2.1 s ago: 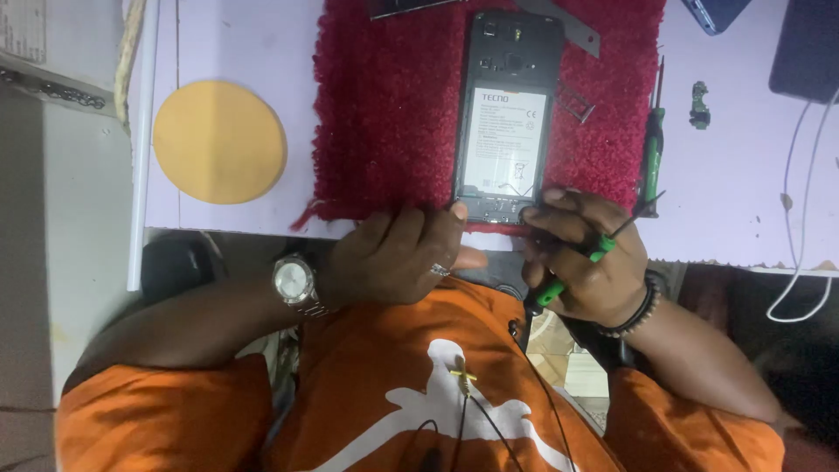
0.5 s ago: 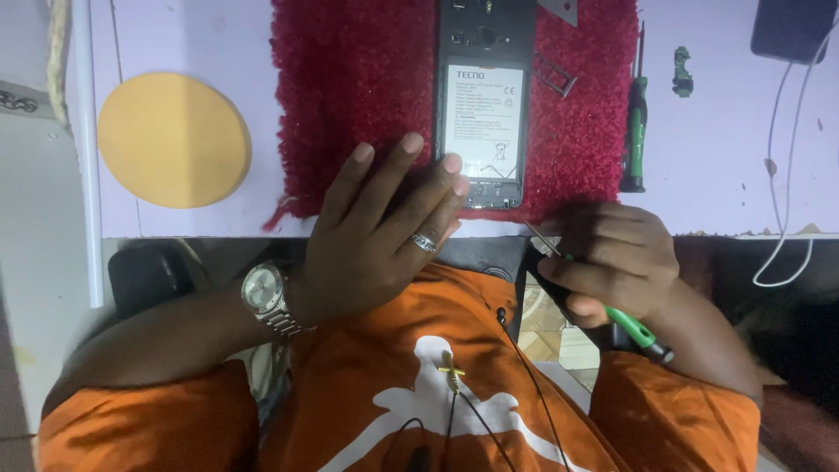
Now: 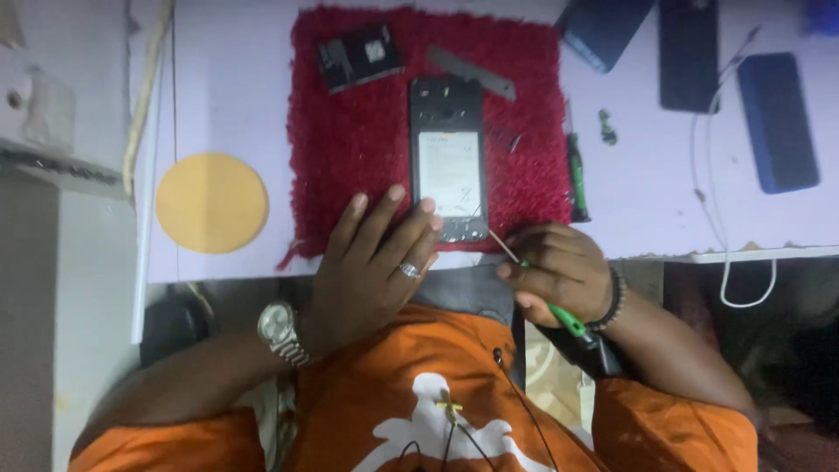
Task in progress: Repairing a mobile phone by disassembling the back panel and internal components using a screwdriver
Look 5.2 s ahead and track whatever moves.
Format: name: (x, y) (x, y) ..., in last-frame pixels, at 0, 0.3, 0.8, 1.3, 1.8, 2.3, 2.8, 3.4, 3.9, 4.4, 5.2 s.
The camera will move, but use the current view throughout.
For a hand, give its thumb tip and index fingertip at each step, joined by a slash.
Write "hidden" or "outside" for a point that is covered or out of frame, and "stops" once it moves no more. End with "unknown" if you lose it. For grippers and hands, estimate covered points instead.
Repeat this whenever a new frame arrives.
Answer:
green-handled screwdriver with black cap: (547, 302) (540, 258) (506, 264) (516, 272) (519, 264) (502, 271) (584, 329) outside (534, 248) (623, 241) (543, 238)
left hand: (435, 249)/(439, 224) (445, 258)/(448, 229) (450, 261)/(447, 233) (439, 255)/(450, 227) (432, 251)/(443, 228) (437, 259)/(447, 228) (449, 295)/(458, 240) (448, 259)/(454, 234) (443, 252)/(448, 225) (464, 274)/(466, 225) (441, 252)/(439, 225)
right hand: (519, 295)/(504, 275) (497, 261)/(500, 247) (478, 263)/(486, 253) (494, 259)/(486, 243) (496, 253)/(489, 246) (483, 258)/(488, 254) (304, 414)/outside (789, 461)/outside (488, 242)/(508, 233) (608, 236)/(569, 199) (487, 251)/(499, 227)

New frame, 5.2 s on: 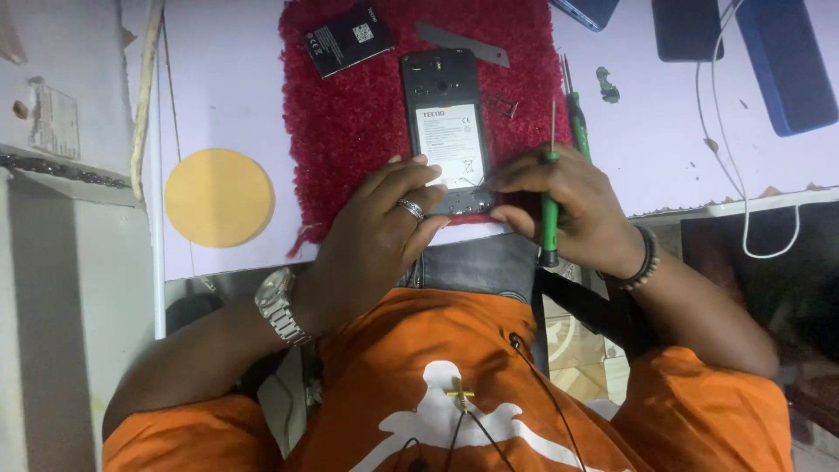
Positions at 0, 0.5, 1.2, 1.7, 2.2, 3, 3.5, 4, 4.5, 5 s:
green-handled screwdriver with black cap: (551, 194) (531, 206) (514, 230) (512, 231) (535, 208) (516, 230) (516, 234) (528, 223) (527, 237) (555, 207)
left hand: (447, 219)/(443, 191) (447, 221)/(446, 170) (452, 220)/(440, 165) (437, 219)/(436, 208) (443, 217)/(442, 195) (439, 215)/(446, 186) (437, 217)/(439, 198) (442, 213)/(436, 199) (467, 239)/(430, 214) (470, 243)/(438, 201)
right hand: (494, 213)/(504, 187) (482, 208)/(490, 196) (481, 213)/(482, 209) (482, 206)/(487, 214) (488, 208)/(497, 203) (480, 209)/(482, 208) (481, 219)/(488, 218) (489, 204)/(492, 204) (493, 224)/(501, 234) (516, 205)/(517, 199)

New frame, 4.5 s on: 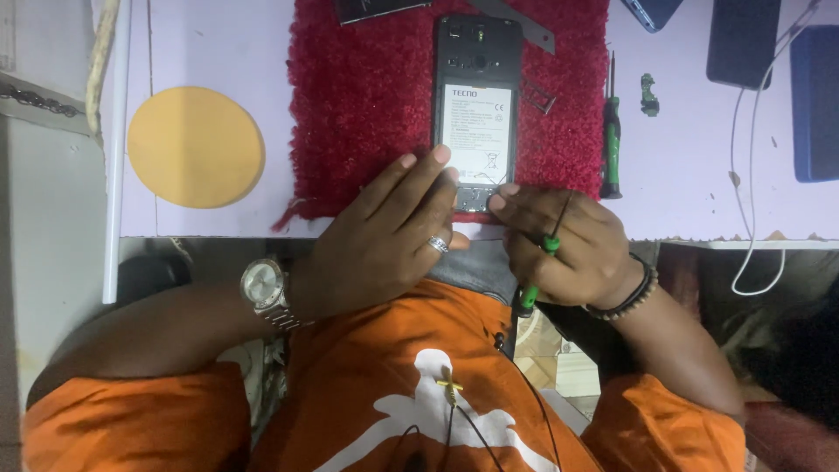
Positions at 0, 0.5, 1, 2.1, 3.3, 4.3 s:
black Tecno phone with back cover removed: (476, 114) (476, 114) (471, 117) (407, 58) (470, 118) (458, 103)
green-handled screwdriver with black cap: (545, 257) (582, 230) (582, 255) (530, 190) (561, 188) (541, 211)
left hand: (478, 246)/(440, 211) (477, 248)/(452, 199) (486, 242)/(438, 203) (402, 179)/(381, 183) (431, 220)/(418, 194) (404, 223)/(412, 181)
right hand: (511, 236)/(517, 248) (539, 219)/(542, 214) (529, 255)/(541, 208) (479, 202)/(490, 172) (503, 182)/(519, 170) (482, 200)/(518, 211)

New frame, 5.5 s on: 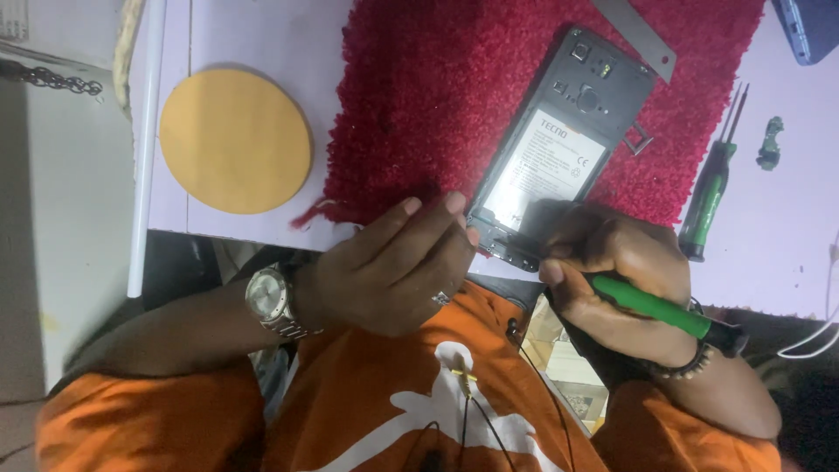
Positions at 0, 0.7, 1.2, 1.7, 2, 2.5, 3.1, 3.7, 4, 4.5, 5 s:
black Tecno phone with back cover removed: (560, 148) (550, 153) (535, 150) (539, 148) (538, 147) (545, 148) (550, 145) (552, 144) (551, 145) (562, 152) (570, 157)
green-handled screwdriver with black cap: (620, 291) (618, 292) (588, 284) (590, 291) (583, 292) (632, 280) (621, 287) (624, 286) (623, 290) (645, 293) (709, 262)
left hand: (476, 245)/(466, 231) (474, 242)/(463, 237) (463, 245)/(457, 236) (465, 248)/(464, 235) (466, 241)/(459, 237) (471, 238)/(460, 232) (482, 247)/(479, 232) (483, 240)/(479, 230) (481, 249)/(481, 228) (523, 291)/(501, 223) (576, 293)/(490, 276)
right hand: (549, 254)/(587, 282) (549, 256)/(583, 291) (529, 272)/(546, 253) (522, 260)/(547, 261) (520, 262)/(549, 265) (573, 250)/(603, 265) (553, 255)/(586, 274) (557, 251)/(590, 272) (555, 253)/(583, 273) (570, 264)/(589, 272) (620, 249)/(677, 200)

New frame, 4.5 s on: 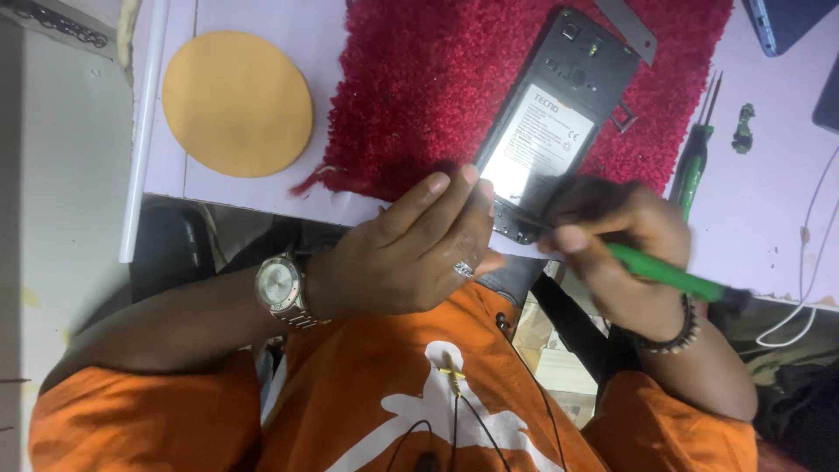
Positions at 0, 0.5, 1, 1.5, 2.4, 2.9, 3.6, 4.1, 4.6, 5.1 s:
black Tecno phone with back cover removed: (551, 126) (558, 133) (562, 139) (572, 133) (538, 65) (582, 180) (560, 158) stops
green-handled screwdriver with black cap: (629, 258) (687, 230) (710, 214) (664, 234) (619, 221) (742, 219) (652, 292) (624, 284) (621, 277) (619, 274)
left hand: (515, 262)/(494, 196) (565, 266)/(484, 248) (546, 256)/(513, 210) (519, 236)/(496, 207) (460, 184)/(444, 198) (524, 279)/(520, 257) (497, 292)/(492, 247) (494, 260)/(484, 244) (485, 245)/(480, 245) (492, 248)/(465, 230)
right hand: (560, 234)/(577, 242) (606, 220)/(656, 175) (639, 187)/(672, 166) (608, 226)/(633, 146) (580, 209)/(578, 172) (720, 177)/(709, 143) (620, 270)/(590, 265) (584, 271)/(577, 272) (576, 250)/(584, 269) (575, 250)/(576, 266)

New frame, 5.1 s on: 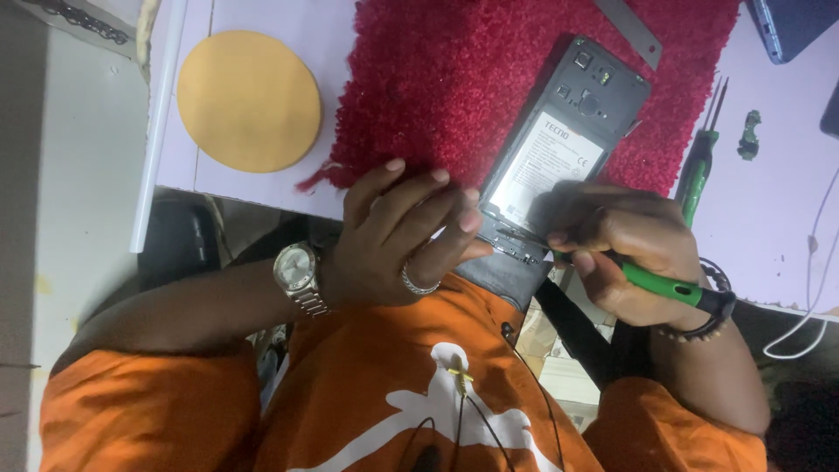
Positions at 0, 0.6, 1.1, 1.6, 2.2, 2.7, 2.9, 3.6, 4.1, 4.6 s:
black Tecno phone with back cover removed: (561, 149) (561, 150) (566, 151) (567, 150) (571, 153) (570, 159) (572, 161) (577, 161) (570, 159) (565, 131)
green-handled screwdriver with black cap: (621, 267) (621, 267) (628, 269) (628, 267) (631, 268) (632, 271) (625, 275) (802, 210) (741, 240) (608, 324)
left hand: (496, 241)/(469, 220) (492, 289)/(467, 252) (493, 292)/(485, 262) (495, 274)/(487, 259) (495, 272)/(488, 261) (497, 258)/(509, 247) (490, 253)/(507, 245) (518, 267)/(514, 220) (541, 255)/(581, 187) (531, 254)/(562, 161)
right hand: (578, 243)/(579, 260) (581, 245)/(579, 260) (586, 245)/(591, 260) (587, 240)/(600, 261) (586, 240)/(597, 263) (586, 242)/(608, 265) (576, 256)/(571, 258) (784, 222)/(750, 188) (665, 217)/(699, 207) (593, 302)/(601, 311)

